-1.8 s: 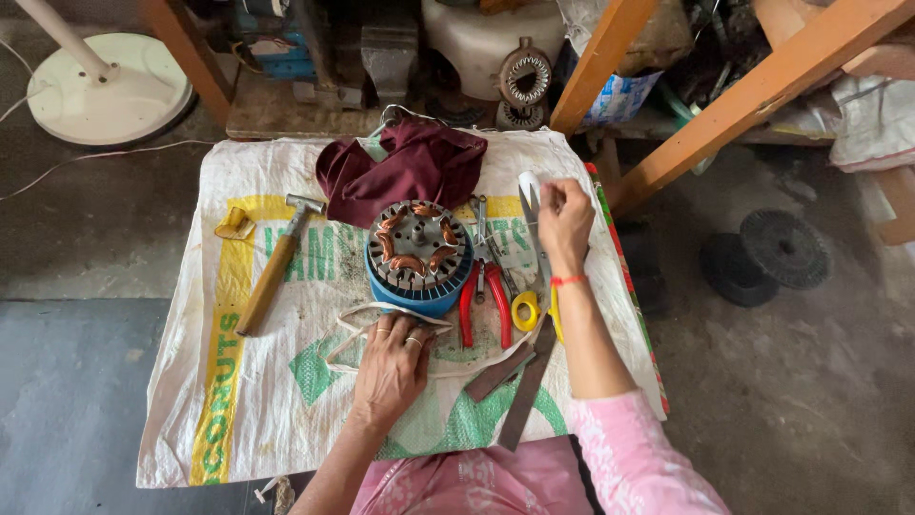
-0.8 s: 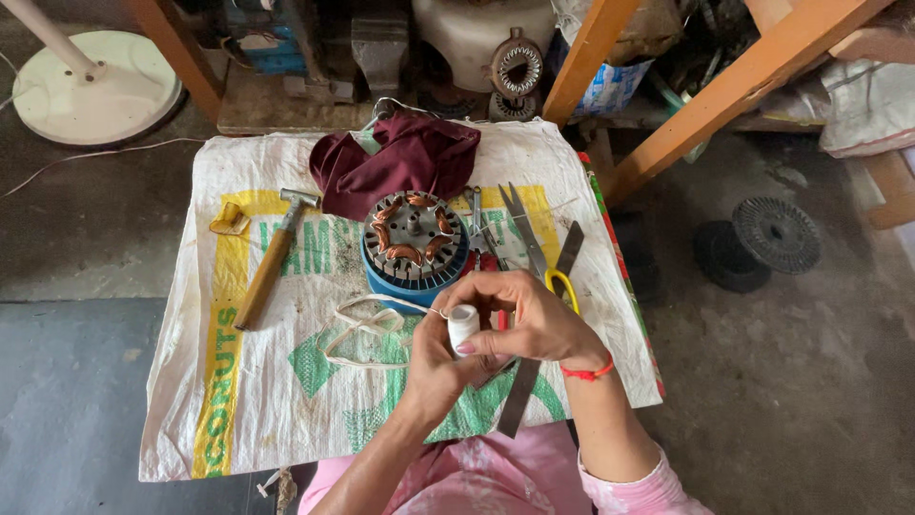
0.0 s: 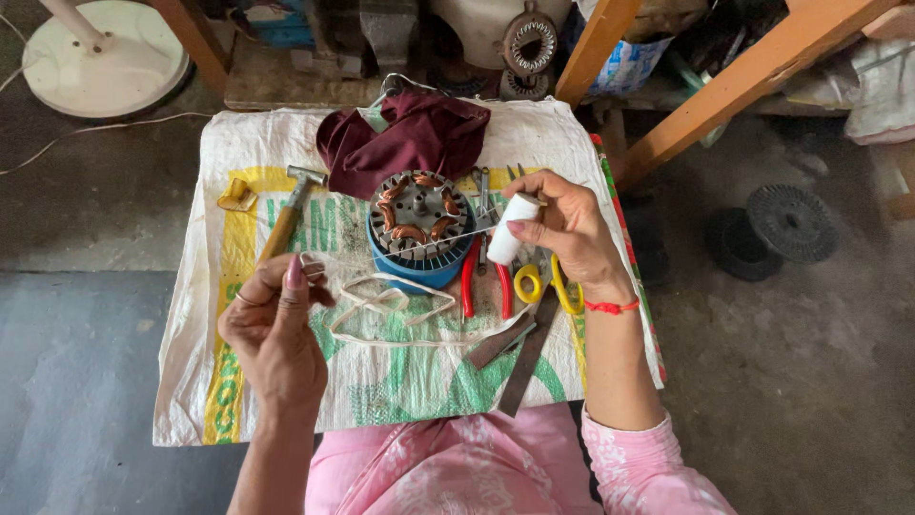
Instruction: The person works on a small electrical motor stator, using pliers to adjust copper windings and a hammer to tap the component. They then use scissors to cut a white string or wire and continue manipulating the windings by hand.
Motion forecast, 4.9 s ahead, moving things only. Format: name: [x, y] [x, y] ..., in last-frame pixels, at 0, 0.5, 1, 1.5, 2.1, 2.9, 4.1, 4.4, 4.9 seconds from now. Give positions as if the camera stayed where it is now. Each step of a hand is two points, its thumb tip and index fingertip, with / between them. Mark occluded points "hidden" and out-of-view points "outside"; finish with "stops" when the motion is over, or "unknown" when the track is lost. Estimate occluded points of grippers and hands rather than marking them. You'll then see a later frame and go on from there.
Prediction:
white thread spool: [512, 229] [542, 226] [519, 220] [502, 223] [493, 224] stops
length of white thread: [407, 249] [396, 277] [362, 297] [379, 291] [396, 311] [388, 294] [439, 274] [441, 281] [451, 291]
left hand: [293, 269]/[305, 262] [248, 295]/[261, 301] [192, 298]/[207, 311] [249, 276]/[265, 291] [331, 300]/[331, 290] [302, 286]/[298, 291] [407, 279]/[427, 288] [421, 290]/[430, 298] [438, 305]/[440, 309]
right hand: [507, 225]/[503, 194] [531, 221]/[529, 194] [511, 236]/[511, 217] [516, 218]/[508, 201] [439, 306]/[442, 307] [463, 281]/[468, 280] [446, 272]/[448, 274] [446, 277]/[446, 272] [455, 278]/[454, 278]

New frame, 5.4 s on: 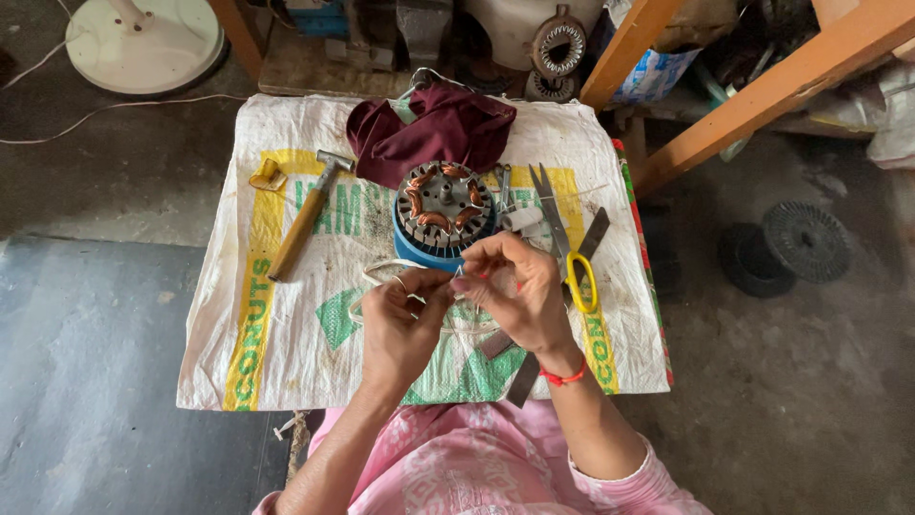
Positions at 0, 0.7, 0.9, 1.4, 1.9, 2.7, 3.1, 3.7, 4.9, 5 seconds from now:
right hand: [458, 281]/[465, 265] [467, 267]/[468, 272] [465, 268]/[466, 272] [468, 272]/[466, 272] [484, 264]/[486, 253] [472, 277]/[471, 279] [478, 273]/[480, 267] [488, 271]/[484, 261] [485, 282]/[501, 258] [486, 280]/[501, 256]

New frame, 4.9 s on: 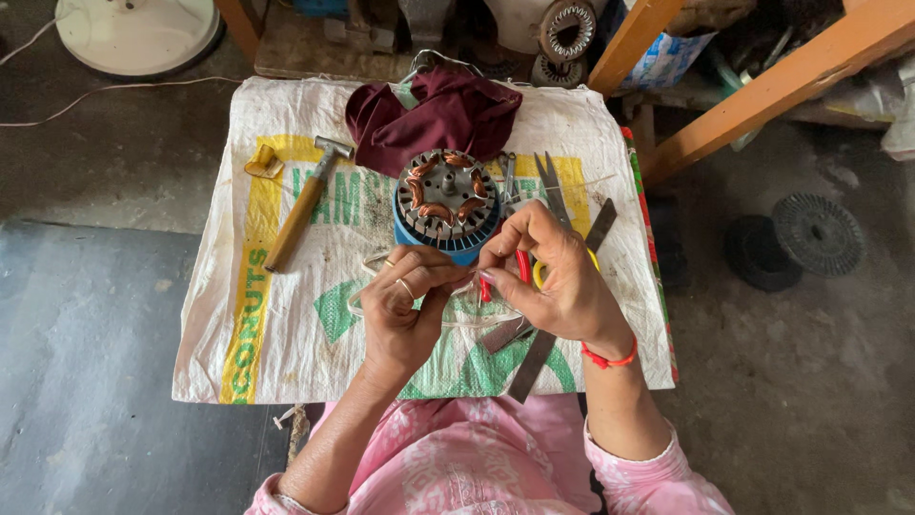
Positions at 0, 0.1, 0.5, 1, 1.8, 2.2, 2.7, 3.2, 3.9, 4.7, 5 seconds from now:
right hand: [489, 273]/[506, 249] [490, 271]/[507, 247] [514, 241]/[542, 223] [491, 266]/[509, 226] [490, 272]/[502, 244] [487, 269]/[502, 247] [484, 271]/[504, 248] [485, 272]/[503, 250] [485, 266]/[503, 250] [499, 262]/[515, 239] [485, 264]/[506, 241]

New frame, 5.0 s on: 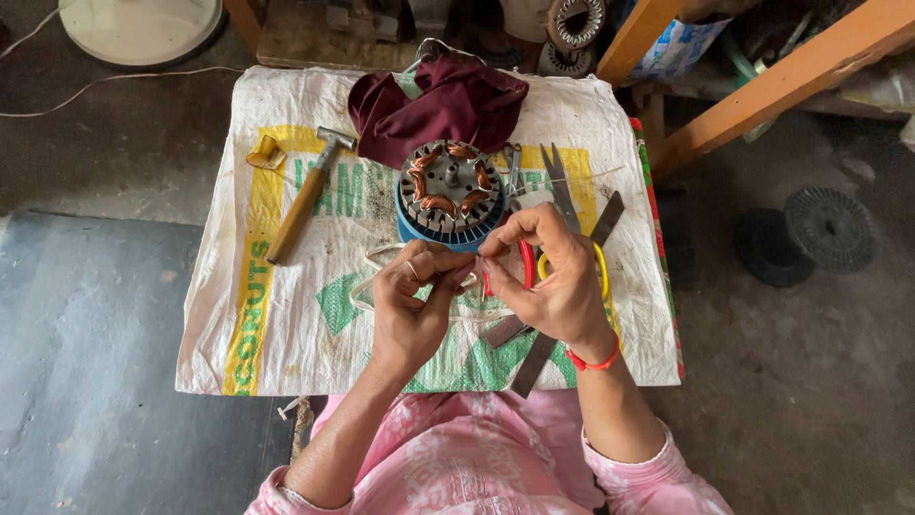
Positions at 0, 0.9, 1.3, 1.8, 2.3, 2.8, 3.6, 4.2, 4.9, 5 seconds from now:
left hand: [460, 274]/[470, 261] [459, 271]/[466, 265] [455, 265]/[466, 259] [456, 263]/[467, 256] [463, 266]/[472, 261] [457, 265]/[467, 264] [458, 264]/[463, 263] [457, 259]/[464, 262] [461, 245]/[466, 247] [461, 245]/[469, 248]
right hand: [486, 258]/[508, 234] [487, 254]/[499, 242] [487, 255]/[497, 226] [490, 252]/[489, 250] [506, 244]/[509, 236] [476, 266]/[481, 253] [482, 270]/[489, 263] [488, 269]/[497, 259] [505, 245]/[513, 236] [502, 249]/[507, 235]

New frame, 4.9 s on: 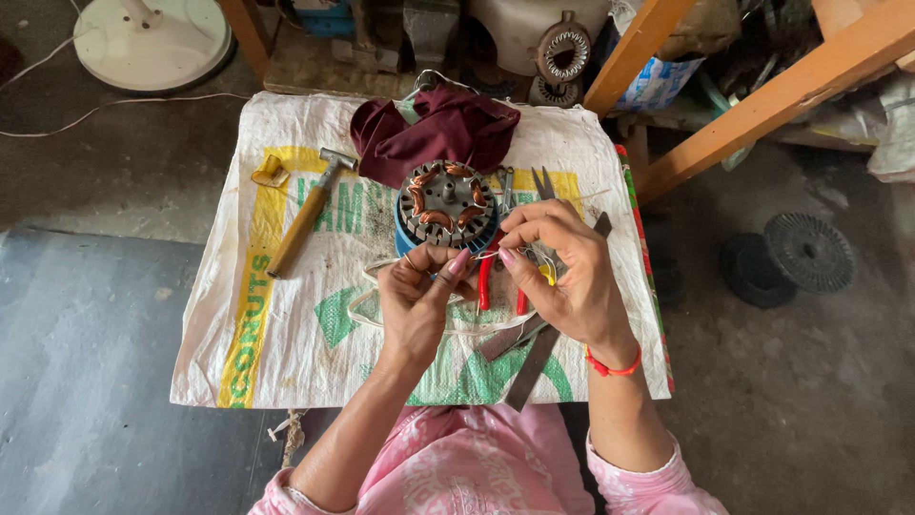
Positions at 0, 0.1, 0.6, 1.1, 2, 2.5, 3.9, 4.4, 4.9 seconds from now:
yellow-handled scissors: [558, 240] [558, 240] [558, 240] [558, 240] [558, 240] [558, 244] [491, 245] [466, 255] [463, 266]
length of white thread: [488, 255] [484, 258] [475, 258] [474, 267] [486, 311] [500, 317] [517, 220] [477, 215] [481, 222]
left hand: [463, 257]/[468, 259] [463, 256]/[470, 260] [463, 262]/[471, 267] [450, 269]/[474, 279] [443, 264]/[444, 271] [445, 263]/[446, 271] [493, 226]/[494, 222] [448, 235]/[454, 224] [472, 226]/[470, 228]
right hand: [506, 255]/[513, 247] [503, 259]/[507, 246] [478, 267]/[477, 260] [478, 258]/[485, 260] [541, 237]/[541, 235] [568, 265]/[593, 259] [502, 312]/[520, 307] [489, 326]/[507, 282] [542, 296]/[488, 300]

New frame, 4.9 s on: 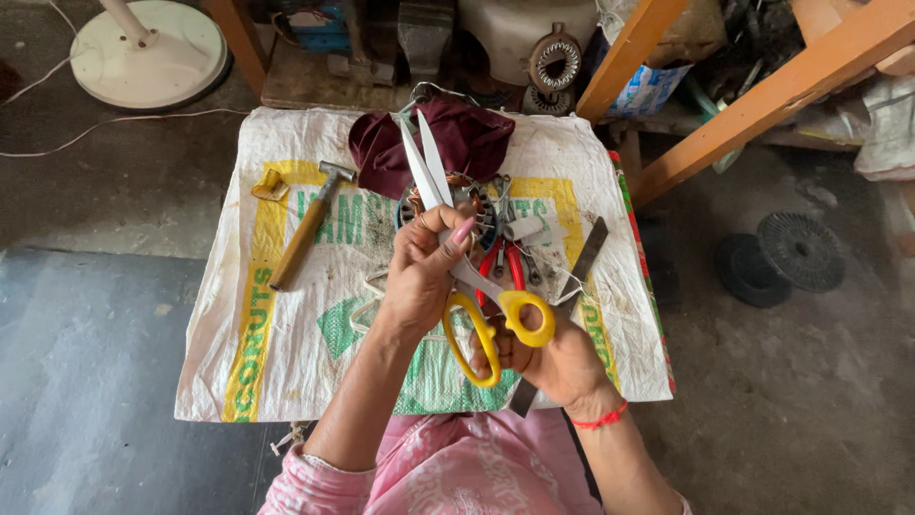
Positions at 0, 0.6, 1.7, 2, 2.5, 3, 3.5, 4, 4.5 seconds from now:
yellow-handled scissors: [463, 267] [571, 274] [505, 330] [498, 330] [501, 326] [507, 312] [519, 314] [524, 305] [525, 304]
length of white thread: [479, 229] [462, 206] [459, 187] [465, 187] [470, 189] [476, 204] [479, 204] [478, 213] [473, 218]
left hand: [471, 233]/[469, 235] [447, 211]/[443, 218] [445, 194]/[448, 189] [449, 195]/[455, 189] [453, 202]/[460, 193] [462, 210]/[466, 203] [464, 212]/[469, 208] stops
right hand: [541, 298]/[488, 305] [526, 358]/[532, 277] [523, 407]/[500, 357] [513, 409]/[504, 365] [526, 397]/[502, 356] [528, 387]/[509, 350] [520, 384]/[524, 347] [515, 384]/[541, 335] [527, 377]/[544, 333]

